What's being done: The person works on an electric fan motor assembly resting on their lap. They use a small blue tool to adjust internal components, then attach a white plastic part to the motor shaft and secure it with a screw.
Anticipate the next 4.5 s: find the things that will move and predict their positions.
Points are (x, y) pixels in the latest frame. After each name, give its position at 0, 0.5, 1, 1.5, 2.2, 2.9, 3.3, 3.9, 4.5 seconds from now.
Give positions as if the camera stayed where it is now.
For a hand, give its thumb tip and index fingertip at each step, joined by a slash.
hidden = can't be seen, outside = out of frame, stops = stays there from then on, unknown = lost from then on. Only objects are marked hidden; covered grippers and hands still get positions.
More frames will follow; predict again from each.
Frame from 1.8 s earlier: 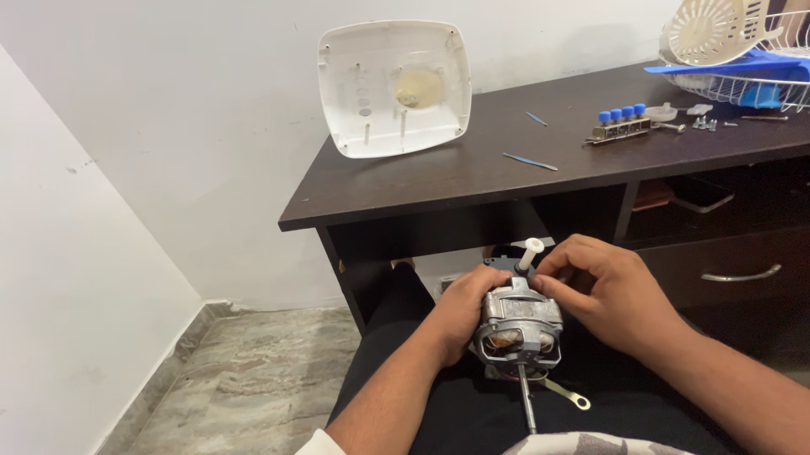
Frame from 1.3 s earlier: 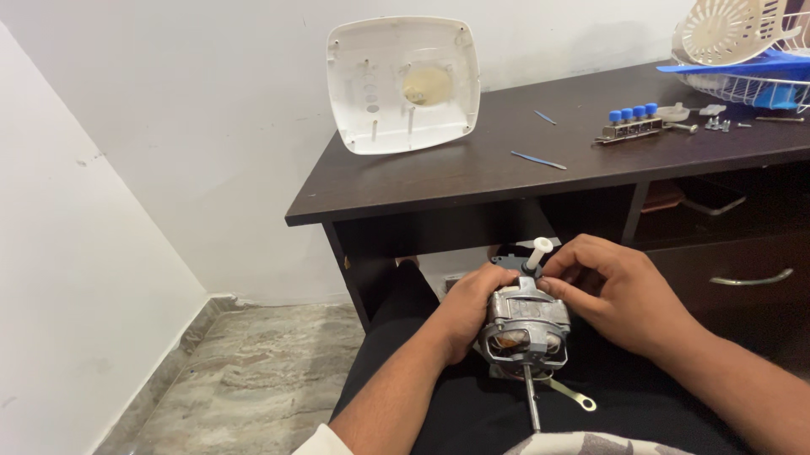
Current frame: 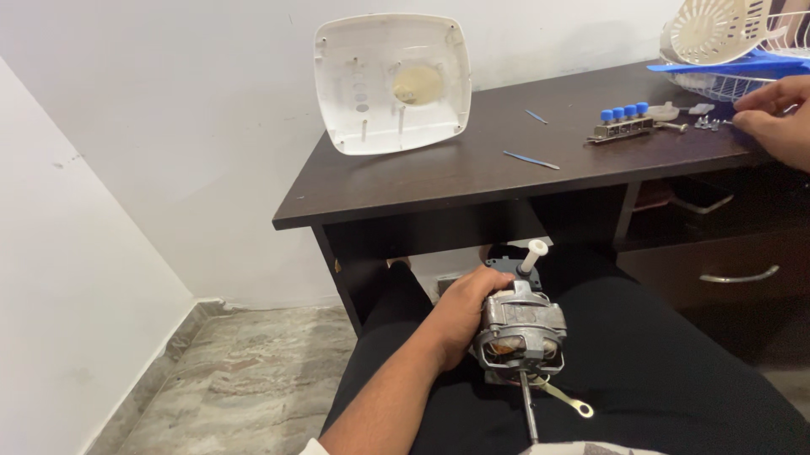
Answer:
right hand: (735, 116)/(741, 111) (713, 119)/(724, 109) (700, 128)/(708, 118) (778, 58)/(769, 69) (544, 285)/(539, 276) (543, 288)/(545, 287) (542, 278)/(536, 287) (543, 288)/(541, 285) (544, 296)/(555, 293)

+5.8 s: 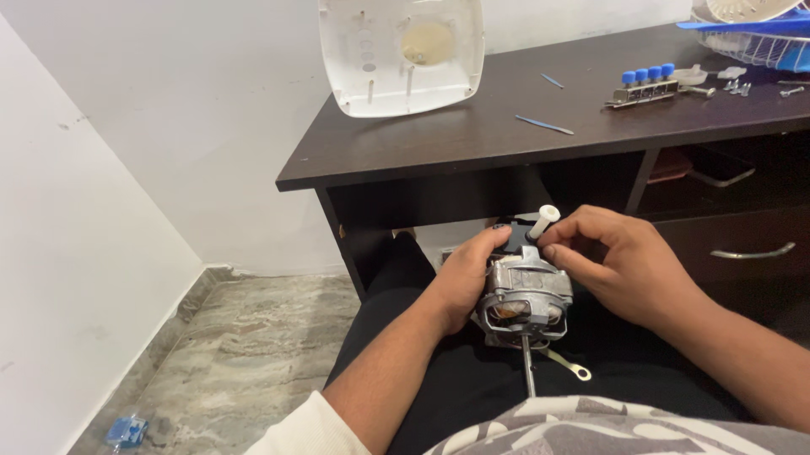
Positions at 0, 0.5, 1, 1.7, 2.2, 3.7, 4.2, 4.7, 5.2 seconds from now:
right hand: (551, 250)/(553, 244) (545, 249)/(563, 247) (549, 255)/(558, 251) (544, 256)/(550, 251) (547, 257)/(553, 252) (547, 259)/(562, 256) (552, 254)/(548, 248) (555, 252)/(547, 244) (540, 257)/(565, 261)

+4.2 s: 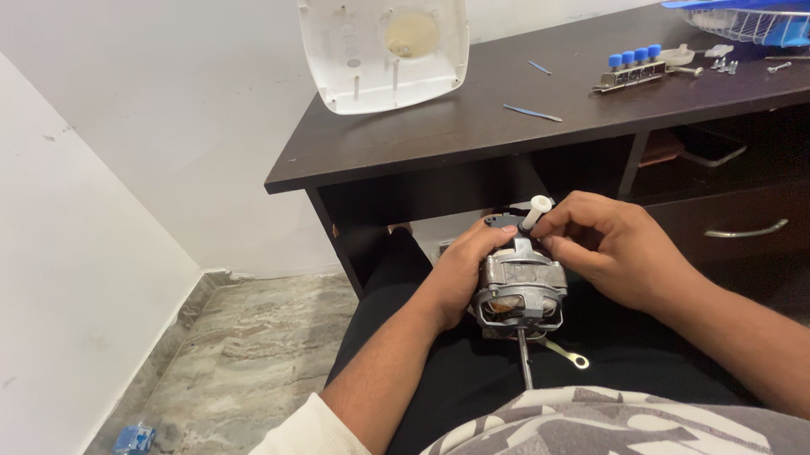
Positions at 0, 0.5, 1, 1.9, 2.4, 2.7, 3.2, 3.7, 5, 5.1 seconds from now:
long thin blue tool: (533, 112) (533, 112) (533, 112) (533, 112) (533, 112) (533, 112) (533, 112) (546, 127) (556, 201) (557, 201)
right hand: (545, 243)/(541, 238) (548, 241)/(540, 233) (534, 247)/(560, 250) (535, 238)/(555, 237) (544, 244)/(548, 237) (531, 240)/(561, 241) (524, 129)/(534, 103) (562, 134)/(567, 120) (548, 214)/(546, 197) (548, 214)/(546, 196)

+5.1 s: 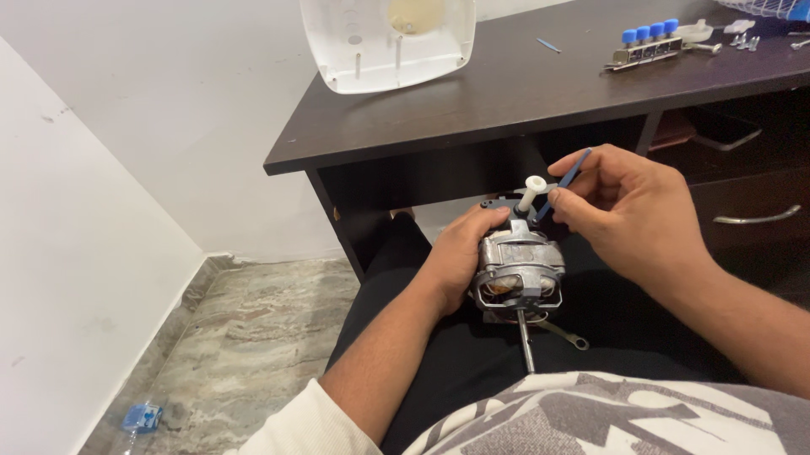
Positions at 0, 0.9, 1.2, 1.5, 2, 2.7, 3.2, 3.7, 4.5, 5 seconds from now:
metal fan motor assembly: (520, 265) (520, 265) (521, 263) (522, 262) (524, 264) (526, 261) (525, 259) (528, 260) (547, 263) (580, 267)
long thin blue tool: (566, 182) (562, 189) (564, 190) (569, 191) (565, 187) (556, 194) (556, 194) (558, 196) (575, 197) (621, 213)
left hand: (500, 209)/(514, 223) (498, 212)/(514, 220) (499, 211)/(513, 223) (495, 209)/(510, 219) (499, 211)/(513, 219) (499, 211)/(511, 222) (499, 211)/(511, 227) (500, 210)/(503, 216) (517, 205)/(509, 205) (564, 192)/(557, 209)
right hand: (557, 196)/(554, 177) (541, 201)/(550, 209) (535, 200)/(552, 216) (548, 198)/(540, 207) (547, 194)/(559, 161) (544, 182)/(556, 196) (557, 183)/(552, 185) (568, 194)/(584, 205) (594, 202)/(595, 191) (627, 228)/(642, 211)

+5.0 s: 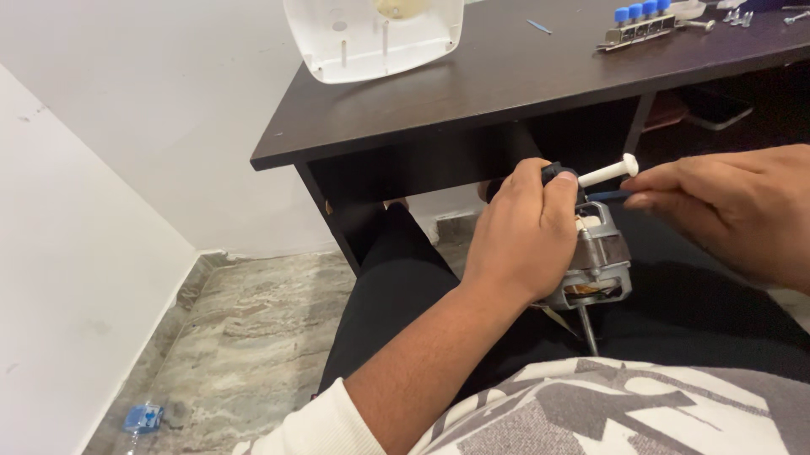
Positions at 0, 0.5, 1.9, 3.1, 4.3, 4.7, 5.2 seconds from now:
metal fan motor assembly: (582, 253) (584, 254) (618, 267) (593, 257) (528, 250) (534, 257) (535, 255)
long thin blue tool: (623, 195) (622, 194) (693, 213) (662, 191) (546, 66) stops
left hand: (563, 175)/(556, 193) (564, 179)/(557, 192) (624, 211)/(607, 188) (580, 197)/(580, 171) (491, 182)/(519, 171) (486, 192)/(522, 186) (471, 201)/(509, 196)
right hand: (629, 210)/(644, 192) (625, 192)/(631, 200) (718, 217)/(719, 213) (686, 186)/(698, 200) (742, 22)/(703, 33) (779, 15)/outside (752, 8)/outside

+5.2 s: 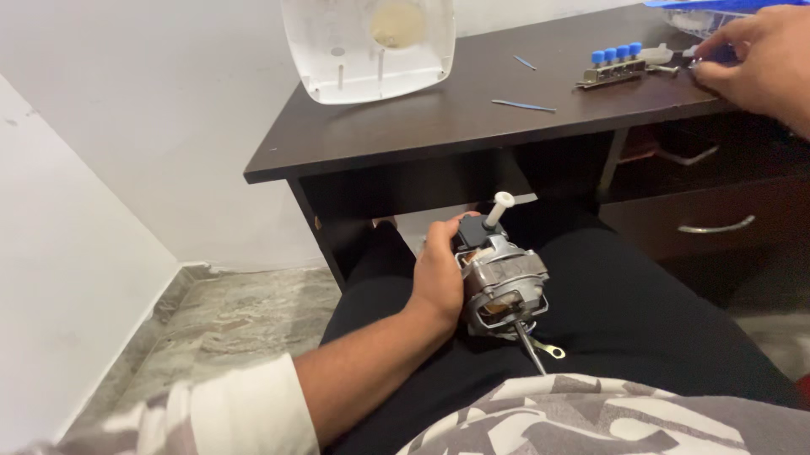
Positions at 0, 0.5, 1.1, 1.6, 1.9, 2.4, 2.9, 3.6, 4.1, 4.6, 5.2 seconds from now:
small silver screw: hidden hidden hidden hidden hidden (674, 61) (612, 109) (481, 212) stops
left hand: (446, 226)/(481, 223) (458, 236)/(467, 219) (447, 219)/(484, 228) (443, 223)/(478, 227) (446, 219)/(478, 226) (445, 222)/(476, 229) (459, 215)/(493, 208) (471, 217)/(501, 203) stops
right hand: (696, 70)/(706, 52) (695, 69)/(704, 57) (691, 68)/(693, 61) (690, 69)/(703, 54) (689, 71)/(694, 58) (683, 61)/(683, 55) (533, 165)/(528, 155) (497, 223)/(488, 206) (492, 218)/(499, 214) stops

